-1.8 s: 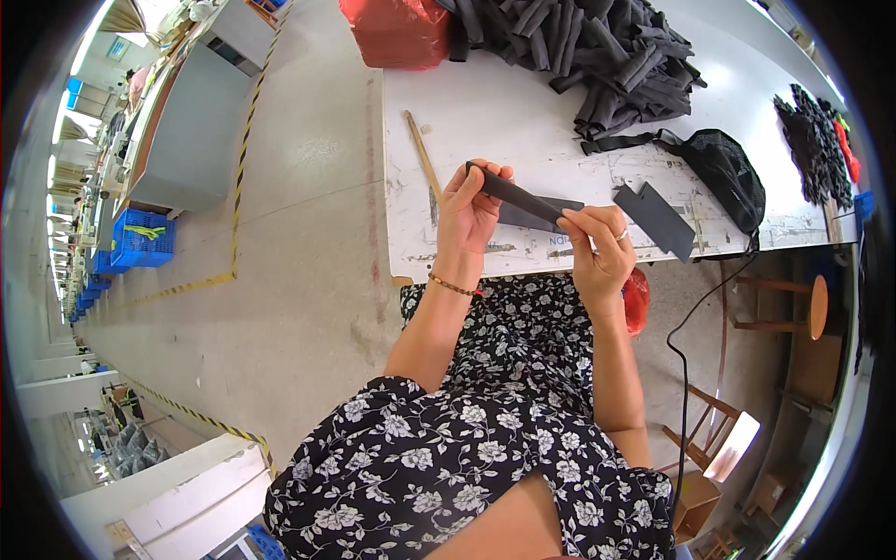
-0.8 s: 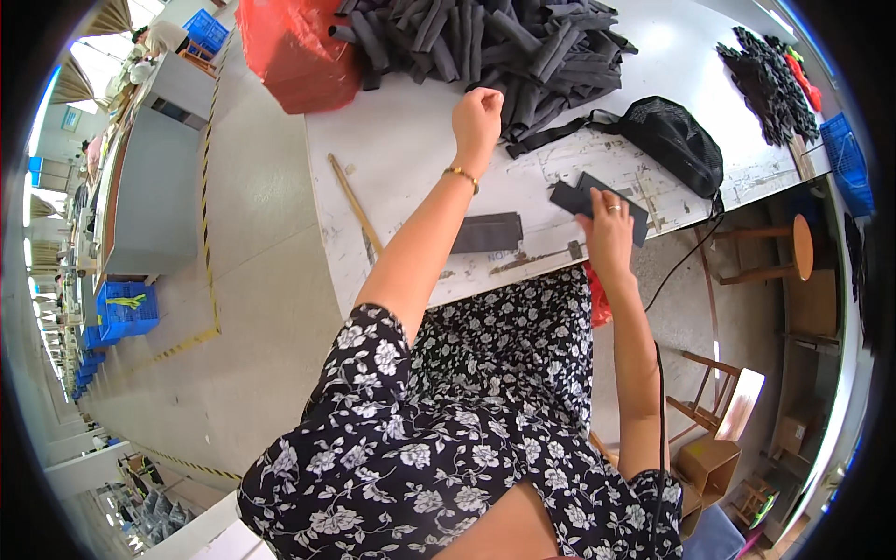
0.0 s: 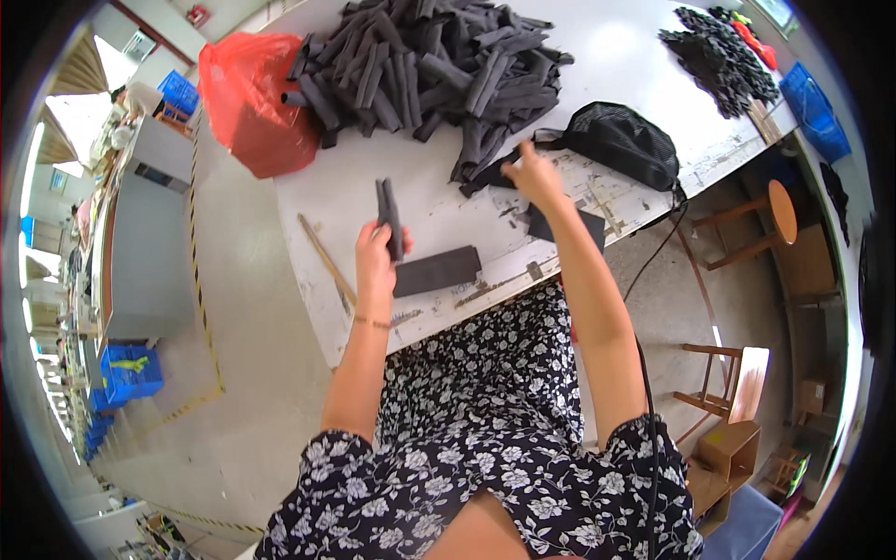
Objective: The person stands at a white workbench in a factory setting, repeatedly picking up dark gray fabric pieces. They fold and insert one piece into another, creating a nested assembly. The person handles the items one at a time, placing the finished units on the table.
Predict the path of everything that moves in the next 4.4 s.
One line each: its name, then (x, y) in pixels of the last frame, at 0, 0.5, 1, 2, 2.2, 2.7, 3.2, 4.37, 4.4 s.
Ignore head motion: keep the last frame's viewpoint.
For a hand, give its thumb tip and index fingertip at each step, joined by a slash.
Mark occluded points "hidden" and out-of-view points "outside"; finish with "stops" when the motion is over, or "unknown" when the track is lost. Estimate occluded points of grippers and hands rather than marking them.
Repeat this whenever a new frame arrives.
dark gray fabric sleeve: (389, 220) (374, 237) (391, 238) (399, 243) (410, 245) (403, 245) (412, 241) (402, 245) (403, 245)
flat black insert strip: (560, 231) (560, 231) (560, 231) (560, 231) (560, 231) (560, 231) (516, 249) (487, 269) (487, 269)
black waist bag: (623, 143) (619, 144) (626, 143) (653, 149) (666, 143) (636, 117) (623, 129) stops
left hand: (385, 226)/(389, 220) (370, 249)/(371, 237) (386, 233)/(393, 240) (391, 238)/(408, 235) (397, 242)/(413, 239) stops
right hand: (511, 165)/(523, 146) (652, 122)/(643, 120) (561, 138)/(572, 106) (657, 160)/(657, 170) (640, 141)/(646, 144) (647, 142)/(680, 135) (514, 243)/(516, 248) (467, 288)/(462, 260) (467, 286)/(462, 259)

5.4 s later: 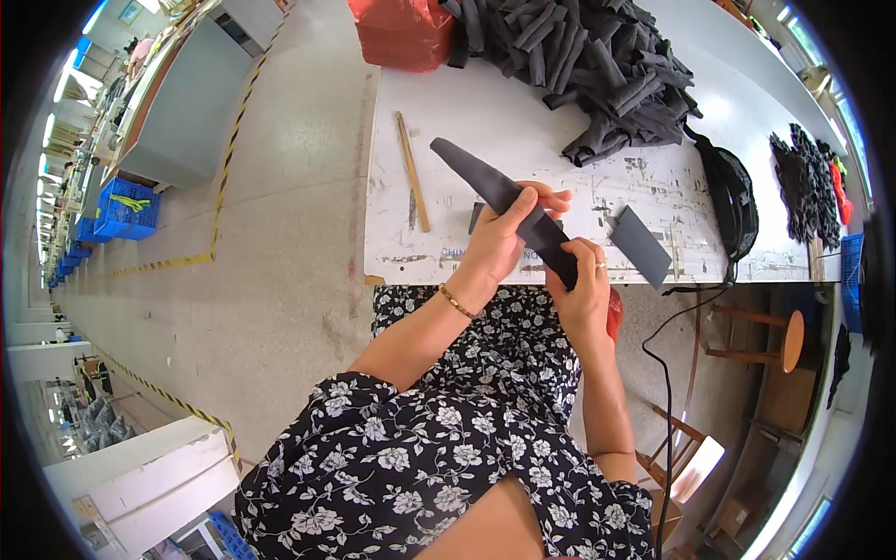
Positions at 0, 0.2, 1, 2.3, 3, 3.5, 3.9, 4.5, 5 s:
dark gray fabric sleeve: (493, 188) (494, 187) (498, 191) (502, 189) (522, 203) (558, 208) stops
dark gray fabric sleeve: hidden hidden hidden hidden hidden (584, 138) (577, 141) (532, 183) (524, 182)
flat black insert strip: hidden hidden hidden hidden (646, 247) (646, 247) (642, 248) (644, 238) (602, 254)
flat black insert strip: hidden hidden hidden hidden hidden hidden hidden (626, 241) (570, 263)
left hand: (524, 185)/(545, 186) (527, 186)/(547, 190) (498, 164)/(521, 159) (482, 158)/(510, 148) (480, 165)/(490, 161) (579, 119)/(563, 117) (573, 137)/(571, 141) (532, 188)/(537, 185) (527, 180)/(532, 179)
right hand: (549, 264)/(566, 239) (537, 247)/(549, 227) (548, 242)/(554, 236) (550, 213)/(550, 212) (557, 224)/(551, 230) (605, 218)/(620, 212) (617, 259)/(631, 241) (638, 245)/(643, 233) (581, 260)/(599, 238)

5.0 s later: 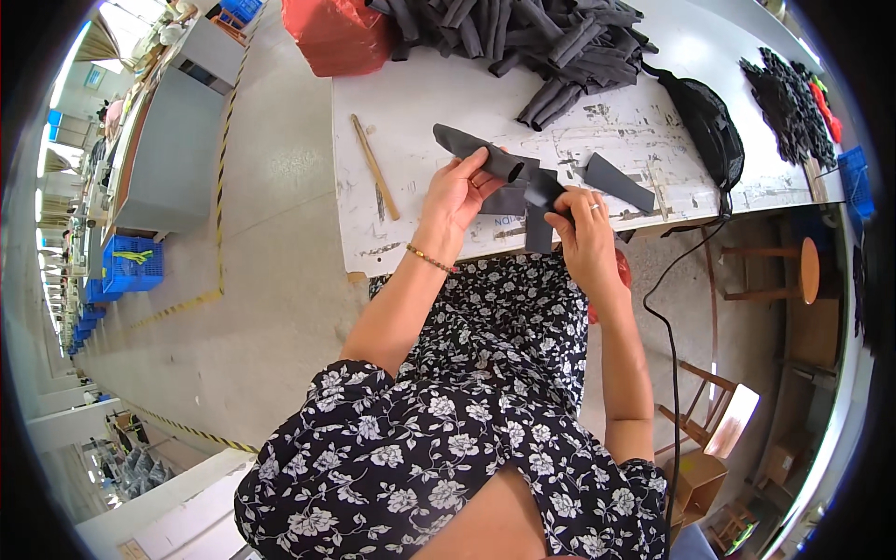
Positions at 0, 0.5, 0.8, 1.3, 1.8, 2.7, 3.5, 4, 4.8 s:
dark gray fabric sleeve: (479, 153) (488, 156) (489, 150) (489, 152) (473, 157) (470, 164) (458, 165) (458, 167) (473, 168)
flat black insert strip: (563, 202) (575, 199) (574, 198) (568, 197) (524, 216) (506, 199) (515, 209) hidden hidden
left hand: (480, 149)/(487, 148) (496, 154)/(502, 152) (498, 152)/(501, 148) (503, 159)/(498, 151) (497, 153)/(517, 152) (482, 152)/(499, 149) (469, 154)/(491, 155) (482, 162)/(504, 162) (474, 148)/(497, 144)
right hand: (549, 216)/(561, 188) (550, 202)/(553, 174) (554, 199)/(554, 173) (553, 203)/(552, 173) (524, 223)/(533, 195) (512, 211)/(517, 199) (520, 224)/(526, 211) (514, 219)/(519, 202) (524, 206)/(527, 199)

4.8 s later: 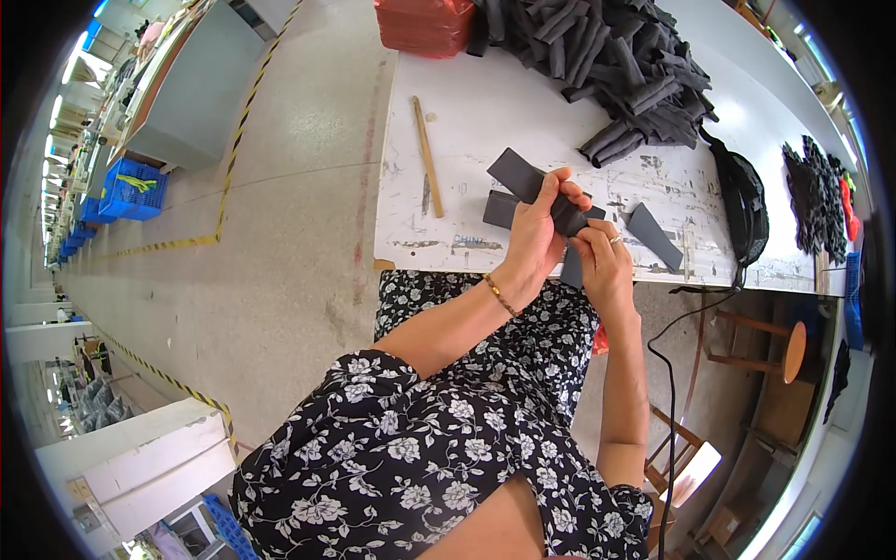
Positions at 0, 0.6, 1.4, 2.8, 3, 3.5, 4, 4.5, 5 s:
dark gray fabric sleeve: (539, 190) (547, 191) (550, 200) (538, 228) (558, 185) (573, 195) stops
dark gray fabric sleeve: hidden hidden hidden hidden hidden hidden (569, 136) (537, 162) (534, 166)
flat black insert strip: (574, 259) (574, 259) (574, 259) (574, 259) (574, 259) (574, 259) (646, 260) (676, 254) (650, 269)
left hand: (548, 173)/(568, 174) (535, 159)/(553, 153) (502, 162)/(514, 157) (499, 184)/(499, 185) (528, 154)/(523, 151) (602, 133)/(599, 132) (572, 133)/(569, 133) (545, 154)/(545, 157) (549, 176)/(550, 163)
right hand: (578, 240)/(583, 235) (586, 213)/(584, 218) (588, 224)/(593, 222) (572, 231)/(572, 235) (595, 191)/(596, 194) (583, 265)/(602, 248) (594, 285)/(599, 277) (622, 231)/(629, 231) (585, 257)/(608, 252)

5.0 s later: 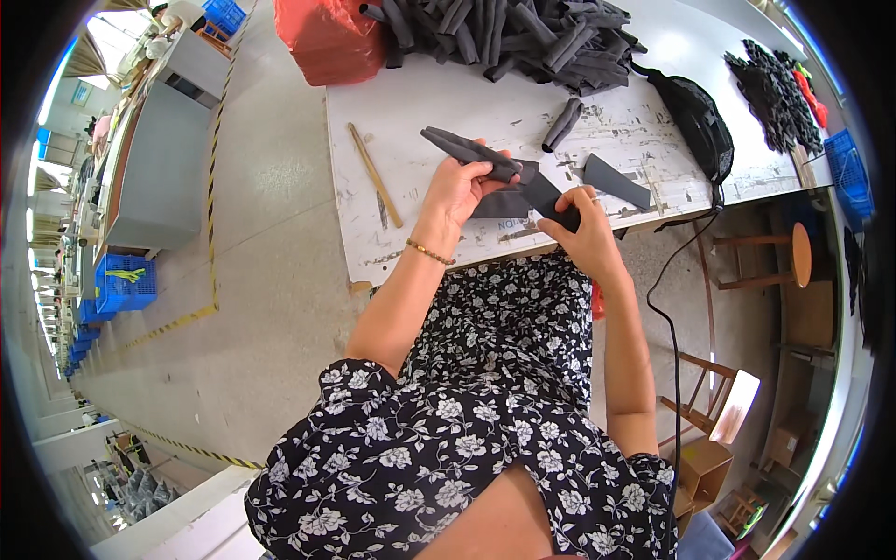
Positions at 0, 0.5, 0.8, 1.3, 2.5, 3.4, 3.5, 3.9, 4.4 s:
dark gray fabric sleeve: (470, 153) (461, 146) (468, 148) (474, 153) (463, 151) (434, 152) (439, 156) (448, 166) (454, 167)
flat black insert strip: (554, 203) (555, 198) (552, 190) (557, 187) (528, 186) (489, 193) hidden hidden hidden
left hand: (486, 157)/(485, 144) (472, 141)/(479, 143) (475, 142)/(484, 143) (485, 148)/(490, 147) (495, 160)/(485, 135) (459, 145)/(484, 143) (472, 152)/(496, 149) (443, 139)/(463, 129) (457, 149)/(480, 142)
right hand: (543, 222)/(566, 210) (544, 215)/(560, 198) (542, 202)/(544, 175) (544, 192)/(544, 172) (523, 197)/(531, 160) (505, 213)/(512, 198) (500, 206)/(505, 194) (516, 207)/(519, 198) (517, 201)/(519, 196)

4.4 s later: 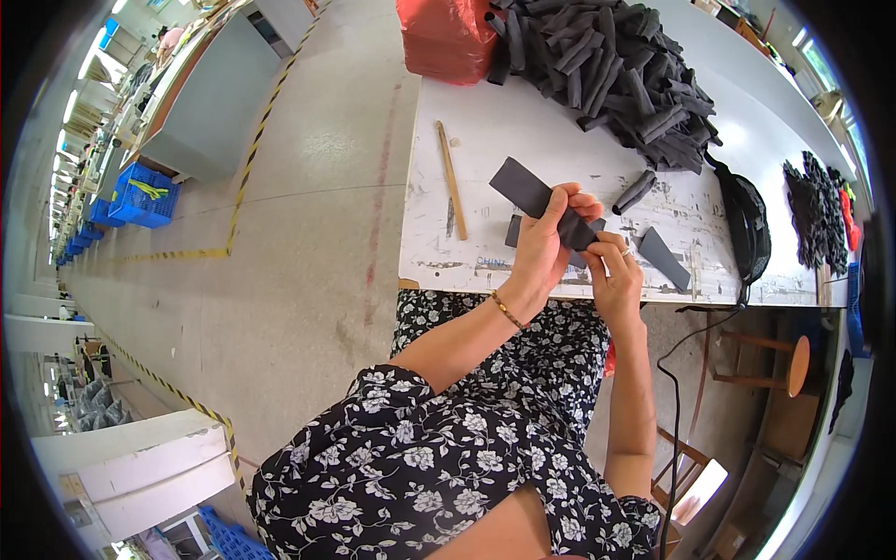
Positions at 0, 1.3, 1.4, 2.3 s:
left hand: (556, 189)/(575, 188) (539, 178)/(563, 172) (539, 175)/(562, 169) (498, 177)/(520, 164)
right hand: (588, 252)/(592, 249) (590, 234)/(593, 226) (584, 237)/(592, 223) (581, 233)/(589, 222)

